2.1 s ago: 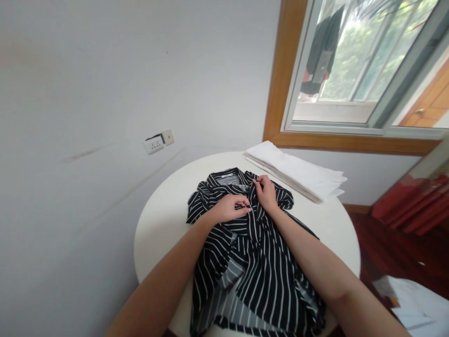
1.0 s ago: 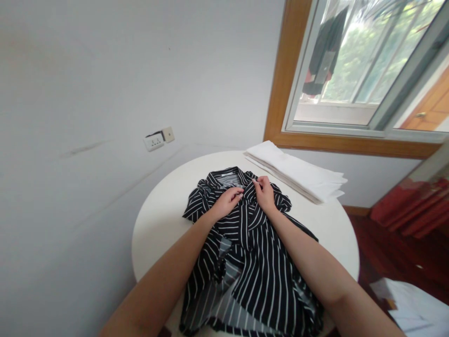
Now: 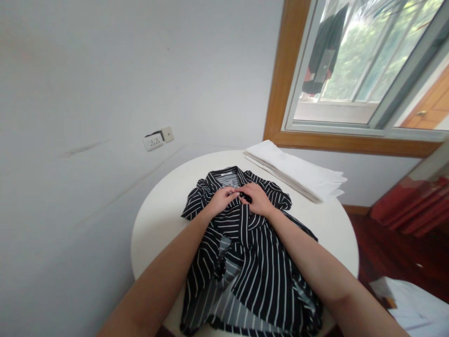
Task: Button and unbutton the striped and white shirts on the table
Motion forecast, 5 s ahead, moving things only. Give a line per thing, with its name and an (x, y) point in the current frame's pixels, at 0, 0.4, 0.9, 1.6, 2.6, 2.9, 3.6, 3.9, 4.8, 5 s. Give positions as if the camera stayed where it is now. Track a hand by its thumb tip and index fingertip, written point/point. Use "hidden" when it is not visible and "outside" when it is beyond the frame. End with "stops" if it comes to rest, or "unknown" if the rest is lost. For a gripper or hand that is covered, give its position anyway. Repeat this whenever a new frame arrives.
black and white striped shirt: (246, 246) (244, 246) (245, 239) (246, 232) stops
left hand: (240, 193)/(238, 196) (240, 197)/(238, 200) (227, 181)/(227, 185) (221, 183)/(223, 176) (238, 190)/(241, 190) (237, 190)/(240, 189) (240, 194)/(239, 198) (241, 195)/(240, 196) (236, 189)/(238, 180) (246, 204)/(241, 191)
right hand: (241, 199)/(235, 191) (239, 200)/(238, 198) (256, 180)/(257, 181) (251, 184)/(246, 179) (246, 187)/(243, 190) (246, 187)/(242, 189) (242, 197)/(238, 195) (242, 195)/(240, 196) (252, 190)/(245, 179) (242, 197)/(239, 191)

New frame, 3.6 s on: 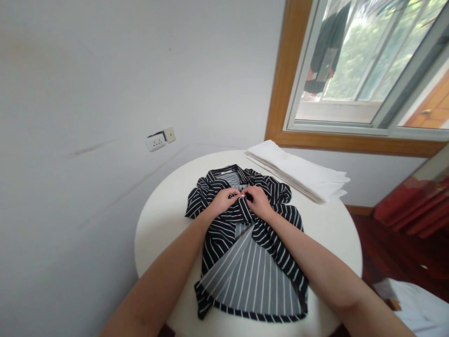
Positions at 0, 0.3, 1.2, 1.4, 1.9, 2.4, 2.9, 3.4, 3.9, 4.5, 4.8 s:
left hand: (242, 195)/(241, 198) (243, 196)/(242, 197) (238, 190)/(240, 181) (249, 205)/(243, 191) (244, 192)/(244, 195) (244, 192)/(247, 190) (244, 192)/(247, 187) (242, 192)/(243, 189) (241, 196)/(239, 199) stops
right hand: (244, 198)/(240, 195) (244, 196)/(242, 196) (254, 191)/(248, 180) (244, 197)/(241, 192) (254, 185)/(249, 187) (255, 184)/(251, 188) (255, 184)/(251, 188) (250, 187)/(248, 191) (243, 201)/(235, 193) (245, 195)/(241, 193) (244, 198)/(239, 194)

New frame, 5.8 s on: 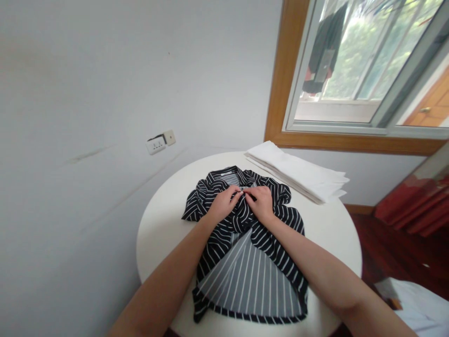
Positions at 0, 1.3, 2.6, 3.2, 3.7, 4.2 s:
black and white striped shirt: (247, 236) (244, 234) (245, 230) (246, 223) (251, 230) (199, 235)
left hand: (241, 194)/(242, 193) (217, 183)/(215, 175) (216, 173)/(215, 174) (237, 144)/(233, 135) (264, 190)/(258, 172) (195, 171)/(197, 168)
right hand: (246, 194)/(243, 193) (242, 199)/(249, 207) (235, 173)/(236, 171) (244, 141)/(238, 130) (241, 137)/(234, 132) (237, 163)/(238, 160)

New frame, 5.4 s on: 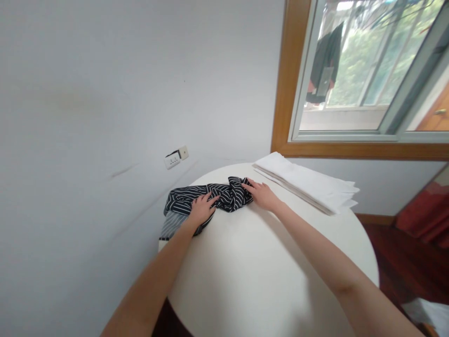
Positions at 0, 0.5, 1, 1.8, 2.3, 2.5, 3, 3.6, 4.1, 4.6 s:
black and white striped shirt: (203, 198) (205, 189) (207, 185) (209, 183) (205, 184) (202, 184) (206, 185) stops
white button-up shirt: (306, 181) (306, 181) (306, 181) (304, 175) (302, 173) (301, 173) (278, 202) (278, 230) (281, 236) (280, 238)
left hand: (214, 207)/(219, 196) (217, 187)/(215, 183) (224, 191)/(218, 177) (213, 192)/(213, 183) (232, 183)/(234, 177) (229, 181)/(230, 175) (239, 183)/(238, 173) (267, 218)/(264, 205) (270, 222)/(267, 209) (260, 208)/(260, 203)
right hand: (255, 196)/(243, 185) (271, 216)/(259, 206) (279, 207)/(273, 203) (325, 197)/(321, 198) (318, 184)/(312, 178) (307, 186)/(300, 180) (260, 238)/(257, 238) (285, 206)/(286, 204) (282, 207)/(292, 203) (275, 213)/(268, 205)

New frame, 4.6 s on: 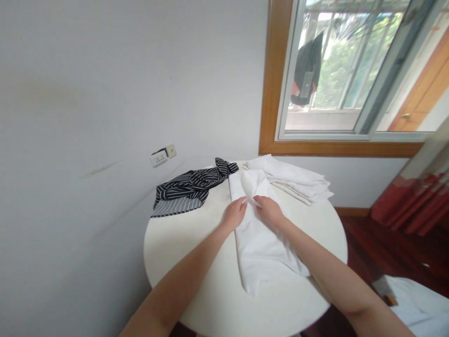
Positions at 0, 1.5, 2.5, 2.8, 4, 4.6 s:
white button-up shirt: (264, 228) (253, 228) (247, 230) (244, 230) (264, 245) (257, 259)
left hand: (246, 203)/(247, 198) (207, 203)/(213, 197) unknown
right hand: (260, 206)/(254, 199) (267, 207)/(269, 206) (247, 215)/(249, 219) (236, 228)/(243, 217) (285, 181)/(278, 179) (261, 186)/(256, 182)

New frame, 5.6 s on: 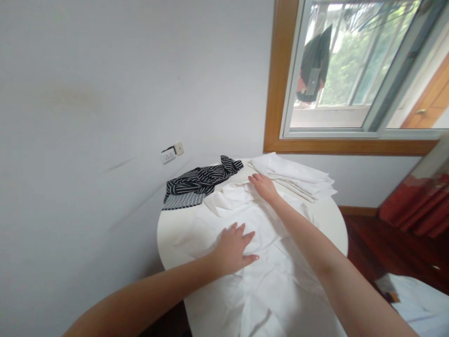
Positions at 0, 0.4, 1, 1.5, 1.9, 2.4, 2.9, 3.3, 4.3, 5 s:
white button-up shirt: (258, 255) (250, 251) (253, 254) (253, 257) (250, 256) (251, 257) (249, 259) (253, 264) (256, 254) (257, 254)
left hand: (258, 259)/(254, 233) (255, 242)/(251, 232) (241, 204)/(246, 202) (225, 207)/(220, 212) (193, 205)/(194, 203) (243, 226)/(237, 220) (236, 217)/(227, 225) (243, 205)/(245, 196) (240, 195)/(242, 189) (240, 195)/(246, 189)
right hand: (254, 183)/(250, 179) (258, 178)/(258, 176) (261, 209)/(257, 205) (287, 209)/(287, 210) (317, 197)/(311, 198) (258, 224)/(256, 211) (274, 252)/(268, 246) (277, 232)/(288, 243) (247, 191)/(243, 187) (252, 192)/(250, 191)

